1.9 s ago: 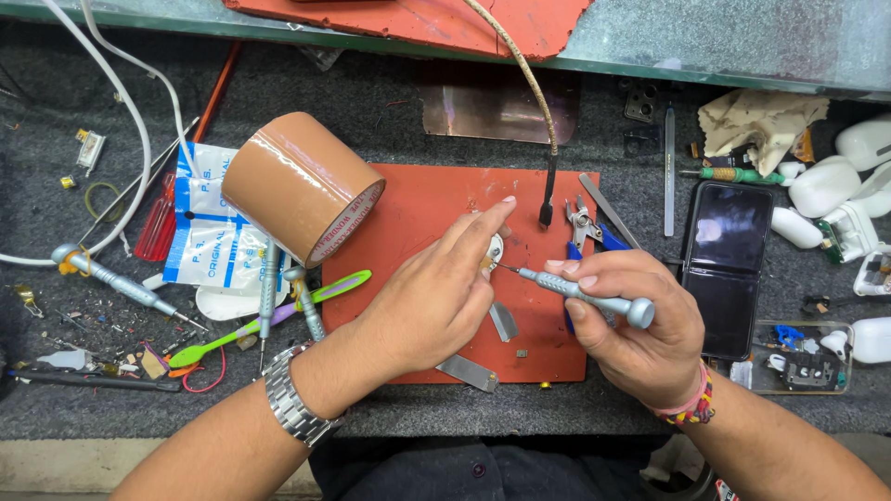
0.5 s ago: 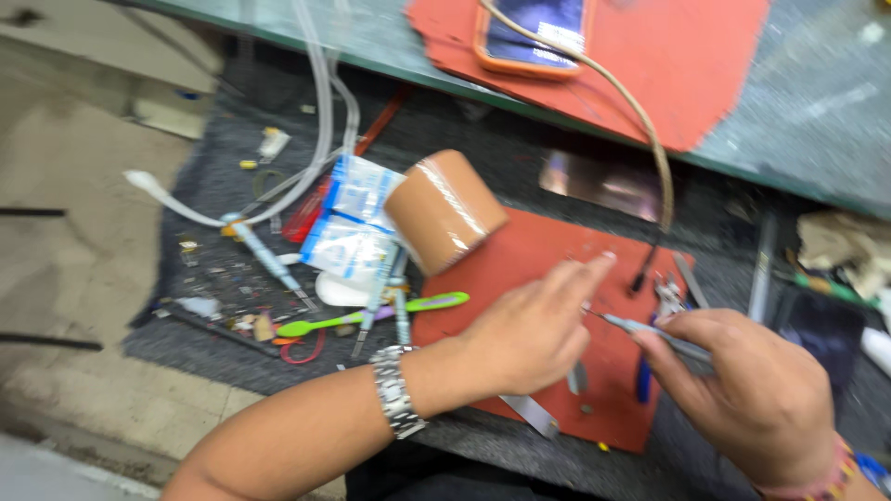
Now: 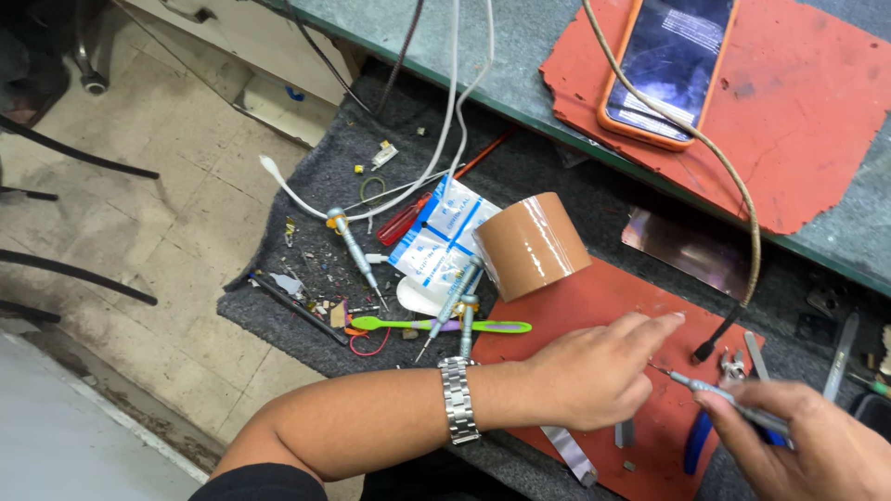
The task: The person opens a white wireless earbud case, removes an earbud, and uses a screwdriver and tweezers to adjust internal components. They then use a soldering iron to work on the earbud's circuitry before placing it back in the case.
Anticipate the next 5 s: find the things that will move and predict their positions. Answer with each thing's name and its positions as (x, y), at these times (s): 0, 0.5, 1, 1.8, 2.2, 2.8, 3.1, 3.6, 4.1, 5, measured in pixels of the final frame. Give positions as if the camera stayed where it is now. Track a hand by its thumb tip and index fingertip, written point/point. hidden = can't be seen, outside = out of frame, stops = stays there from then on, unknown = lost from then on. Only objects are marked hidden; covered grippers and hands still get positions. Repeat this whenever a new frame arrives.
silver-blue precision screwdriver: (729, 404) (597, 279) (579, 260) (553, 213) (558, 219) (573, 220) (563, 219) (562, 212) (527, 213) hidden
white earbud case body with circuit board: hidden hidden hidden hidden (530, 208) (516, 206) (509, 199) (503, 195) (509, 194) (507, 175)
left hand: (636, 378)/(669, 313) (550, 269)/(571, 227) (529, 248)/(549, 209) (523, 222)/(539, 178) (522, 222)/(542, 180) (515, 212)/(532, 178) (513, 198)/(530, 176) (508, 204)/(523, 192) (506, 191)/(527, 169) (498, 157)/(519, 150)
right hand: (702, 400)/(738, 395) (586, 286)/(605, 281) (572, 262)/(583, 255) (547, 226)/(563, 213) (548, 229)/(566, 216) (569, 230)/(597, 203) (558, 225)/(578, 200) (560, 219)/(584, 193) (526, 221)/(528, 207) (514, 206)/(524, 200)

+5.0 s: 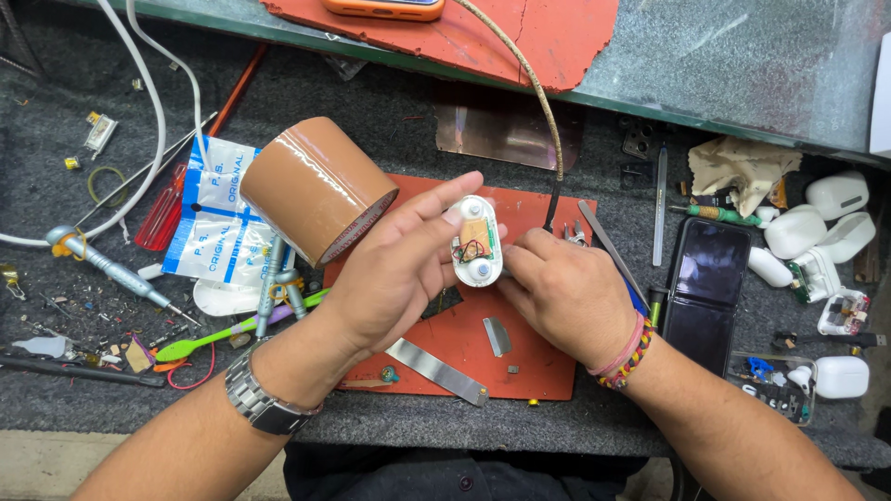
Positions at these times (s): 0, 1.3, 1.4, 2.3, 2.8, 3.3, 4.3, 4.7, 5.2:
silver-blue precision screwdriver: hidden (506, 268) (507, 270) (593, 245) (573, 229) (562, 324) (536, 350) stops
white earbud case body with circuit board: (475, 241) (478, 260) (478, 260) (479, 259) (473, 251) (460, 239) (436, 233) (428, 232) (444, 245)
metal tweezers: (611, 253) (611, 253) (611, 253) (611, 253) (611, 253) (611, 253) (580, 249) (646, 233) (544, 272)
left hand: (453, 219)/(478, 179) (469, 252)/(483, 205) (469, 250)/(483, 203) (474, 263)/(491, 196) (473, 266)/(488, 199) (459, 244)/(457, 174) (431, 243)/(442, 174) (429, 231)/(434, 192) (448, 259)/(433, 226)
right hand: (496, 281)/(511, 267) (508, 283)/(509, 267) (508, 283)/(509, 267) (584, 264)/(555, 255) (555, 253)/(538, 254) (591, 255)/(600, 237) (588, 275)/(589, 250) (644, 233)/(667, 237) (544, 291)/(576, 287)

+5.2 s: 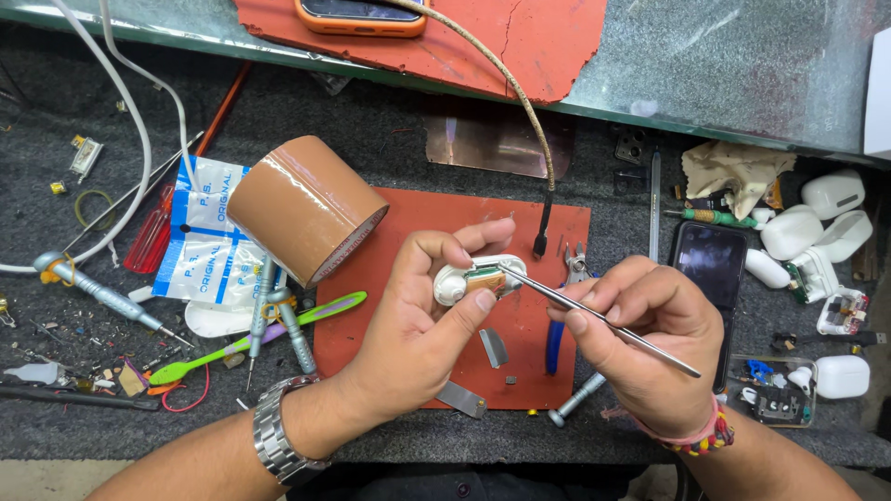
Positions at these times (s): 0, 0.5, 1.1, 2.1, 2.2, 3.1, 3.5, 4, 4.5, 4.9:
white earbud case body with circuit board: (480, 280) (481, 280) (476, 316) (479, 358) (479, 361) (477, 335) (475, 336) (472, 323) (472, 317) (465, 304)
metal tweezers: (599, 320) (598, 313) (603, 296) (582, 340) (578, 342) (540, 333) (538, 326) (535, 317) (538, 314) (527, 302)
left hand: (485, 294)/(469, 261) (485, 296)/(471, 262) (504, 305)/(513, 281) (520, 370)/(517, 363) (520, 372)/(516, 367) (475, 339)/(503, 295) (473, 337)/(507, 291) (468, 324)/(502, 276) (469, 314)/(502, 274) (468, 300)/(494, 260)
right hand: (582, 322)/(616, 319) (583, 316)/(620, 318) (597, 297)/(623, 291) (536, 360)/(535, 344) (535, 362)/(536, 350) (518, 362)/(520, 352) (513, 350)/(517, 337) (506, 335)/(512, 322) (506, 328)/(512, 317) (499, 318)/(504, 308)

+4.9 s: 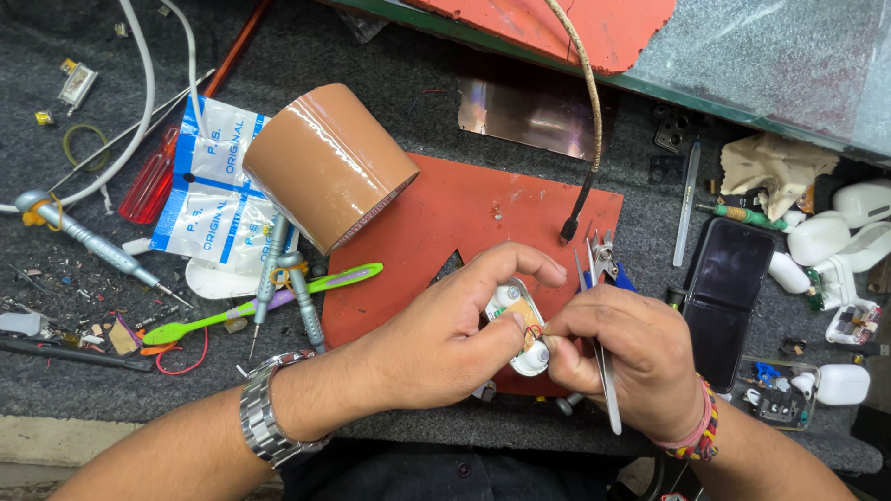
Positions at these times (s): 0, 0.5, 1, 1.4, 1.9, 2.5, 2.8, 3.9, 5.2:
silver-blue precision screwdriver: (569, 402) (569, 402) (569, 402) (569, 402) (569, 402) (543, 361) (576, 297) (560, 277) (552, 290)
white earbud case body with circuit board: (519, 327) (511, 319) (512, 312) (512, 301) (489, 271) (474, 251) (469, 248) (468, 250) (474, 260)
metal tweezers: (600, 337) (604, 337) (604, 335) (664, 313) (601, 239) stops
left hand: (524, 323)/(555, 279) (516, 317)/(550, 272) (509, 305)/(549, 261) (507, 296)/(545, 249) (489, 269)/(508, 228) (475, 248)/(490, 210) (471, 247)/(486, 210) (473, 249)/(487, 211) (476, 265)/(491, 226)
right hand: (549, 341)/(558, 331) (553, 344)/(548, 326) (561, 343)/(543, 320) (628, 299)/(600, 280) (633, 271)/(650, 250) (567, 376)/(557, 355) (611, 294)/(613, 283) (569, 289)/(588, 276) (536, 301)/(571, 291)

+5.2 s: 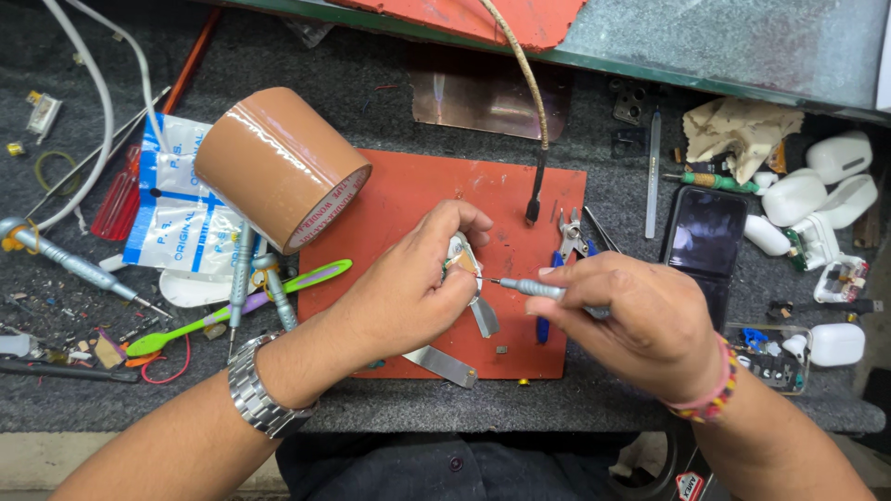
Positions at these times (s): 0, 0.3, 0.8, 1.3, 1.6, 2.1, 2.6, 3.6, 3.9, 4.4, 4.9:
silver-blue precision screwdriver: (551, 292) (550, 294) (546, 293) (536, 298) (533, 299) (550, 275) (536, 323) (479, 367) stops
white earbud case body with circuit board: (462, 267) (460, 268) (460, 267) (458, 266) (456, 265) (449, 265) (453, 245) (492, 292) (496, 305) (494, 285) (497, 278)
white earbud case outer shell: (198, 288) (198, 288) (198, 288) (198, 288) (198, 288) (198, 288) (198, 288) (198, 288) (198, 288) (198, 288) (174, 292)
left hand: (464, 272)/(478, 228) (461, 273)/(476, 227) (462, 273)/(475, 227) (459, 272)/(476, 227) (455, 269)/(472, 225) (450, 266)/(466, 216) (450, 254)/(460, 165) (474, 317)/(499, 257) (474, 330)/(500, 261) (170, 280)/(156, 276) (128, 289)/(117, 279)
right hand: (532, 308)/(569, 294) (529, 310)/(567, 294) (526, 319)/(569, 303) (516, 316)/(560, 299) (521, 313)/(567, 307) (532, 292)/(576, 259) (519, 311)/(517, 241) (518, 282)/(500, 269) (532, 263)/(505, 283) (531, 275)/(494, 258) (530, 243)/(487, 253)

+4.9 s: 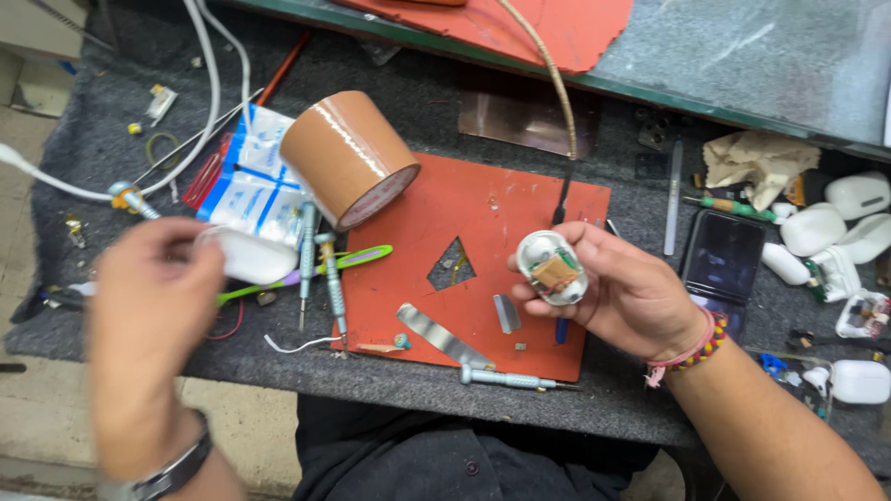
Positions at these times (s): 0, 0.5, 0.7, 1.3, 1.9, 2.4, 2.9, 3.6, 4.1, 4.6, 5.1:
white earbud case body with circuit board: (551, 269) (567, 264) (578, 262) (595, 193) (578, 199) (529, 250) (522, 245) (564, 204) (547, 194) stops
white earbud case outer shell: (248, 256) (370, 320) (481, 310) (524, 198) (521, 238) (495, 261) (503, 240) (546, 200) (529, 196) stops
left hand: (211, 247)/(202, 238) (337, 301)/(373, 258) (467, 304)/(486, 256) (500, 172)/(539, 154) (514, 156)/(557, 226) (504, 155)/(548, 258) (508, 165)/(537, 256) (520, 223)/(558, 168) (520, 229)/(542, 143) (524, 244)/(547, 142) (517, 247)/(541, 146)
right hand: (588, 236)/(542, 245) (602, 245)/(550, 231) (596, 254)/(559, 236) (643, 174)/(585, 163) (610, 204)/(572, 165) (550, 280)/(546, 241) (542, 267)/(540, 244) (573, 243)/(575, 234) (534, 275)/(560, 208) (532, 258)/(561, 203) (533, 257)/(555, 200)

